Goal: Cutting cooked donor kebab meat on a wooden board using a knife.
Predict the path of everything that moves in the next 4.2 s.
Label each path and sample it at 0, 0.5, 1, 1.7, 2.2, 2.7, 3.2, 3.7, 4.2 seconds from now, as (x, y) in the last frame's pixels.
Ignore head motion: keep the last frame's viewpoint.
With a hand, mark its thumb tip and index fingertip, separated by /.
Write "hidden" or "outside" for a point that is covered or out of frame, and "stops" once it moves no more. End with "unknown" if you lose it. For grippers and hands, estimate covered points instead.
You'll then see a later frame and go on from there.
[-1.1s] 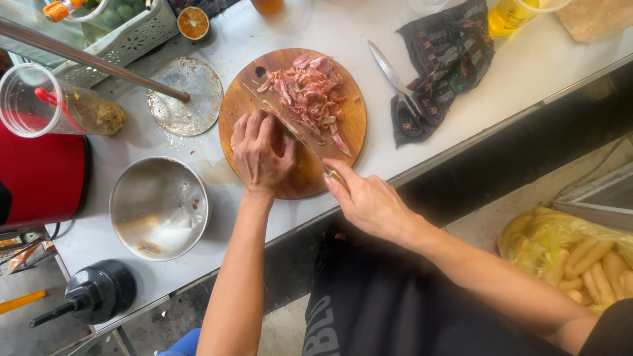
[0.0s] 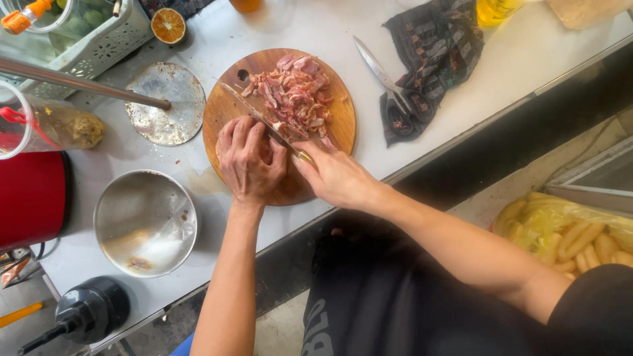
kitchen knife with brass-trimmed handle: (277, 134) (288, 146) (301, 157) (301, 157) (309, 140) (304, 165) (289, 147) (277, 136) (290, 147)
right hand: (300, 163)/(292, 150) (322, 186)/(313, 171) (331, 194)/(323, 180) (332, 192)/(325, 178) (335, 177)/(330, 164) (335, 205)/(326, 187) (323, 183)/(315, 170) (303, 163)/(296, 152) (321, 184)/(313, 172)

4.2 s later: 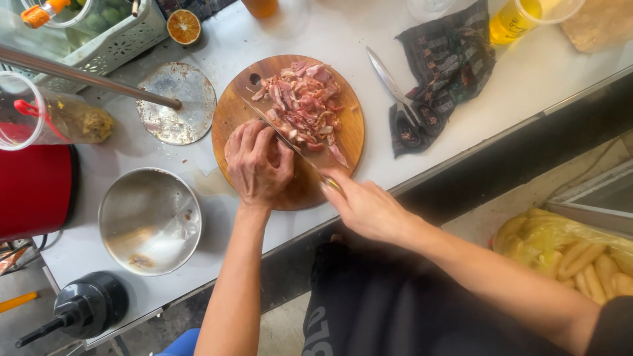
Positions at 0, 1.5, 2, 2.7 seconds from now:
kitchen knife with brass-trimmed handle: (298, 150) (309, 156) (298, 159) (286, 144)
right hand: (327, 190)/(319, 176) (340, 187)/(332, 174) (327, 200)/(320, 184) (315, 175)/(307, 163)

